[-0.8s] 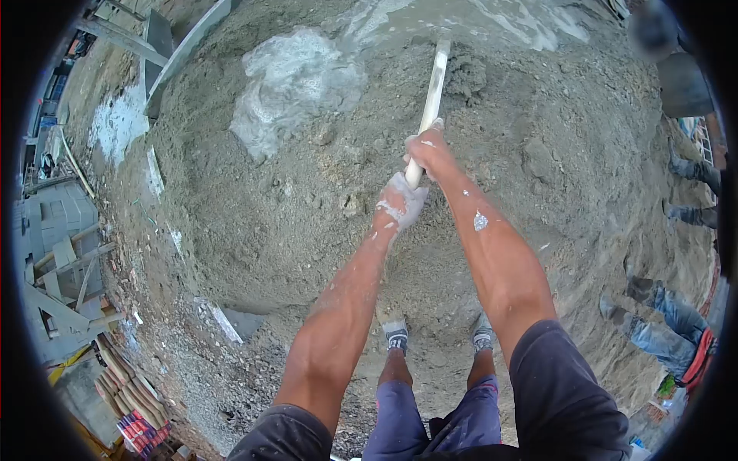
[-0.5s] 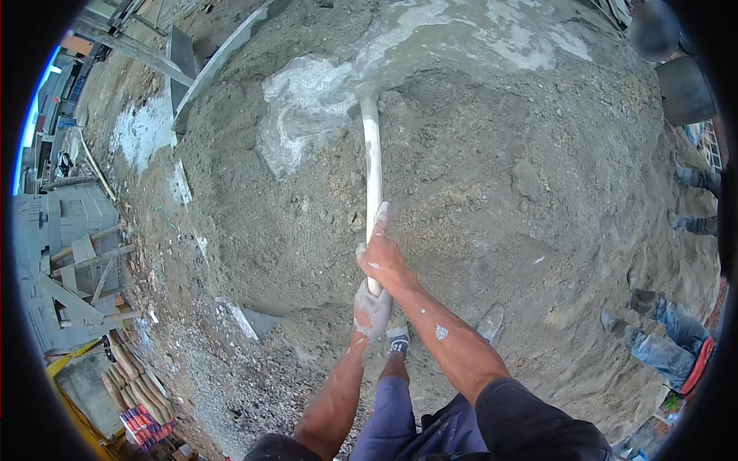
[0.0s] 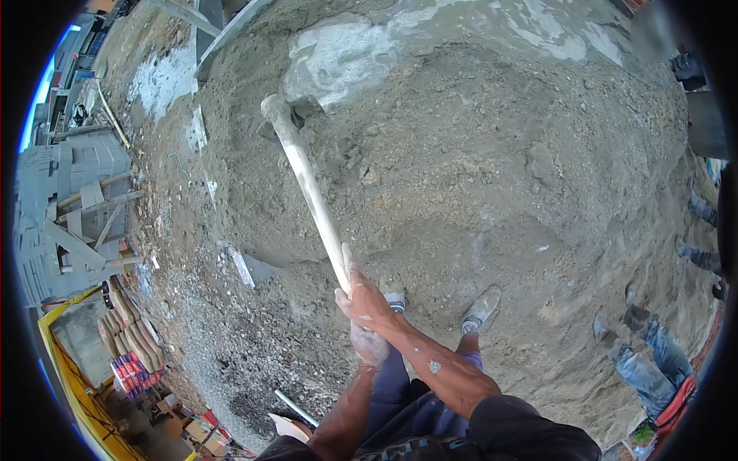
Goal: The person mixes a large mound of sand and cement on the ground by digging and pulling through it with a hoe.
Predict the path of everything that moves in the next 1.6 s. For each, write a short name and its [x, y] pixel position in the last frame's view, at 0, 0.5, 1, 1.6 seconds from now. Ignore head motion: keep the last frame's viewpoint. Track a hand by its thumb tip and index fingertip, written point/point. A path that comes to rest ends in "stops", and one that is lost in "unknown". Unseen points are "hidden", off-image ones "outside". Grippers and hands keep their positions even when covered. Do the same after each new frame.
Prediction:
hoe with pale wooden handle: [307, 182] [315, 215] [563, 103] [587, 191]
left hand: [378, 319]/[364, 303] [367, 331]/[363, 315] [529, 218]/[517, 193] [527, 276]/[524, 257]
right hand: [342, 292]/[355, 245] [341, 301]/[351, 292] [528, 167]/[529, 162] [555, 225]/[551, 231]

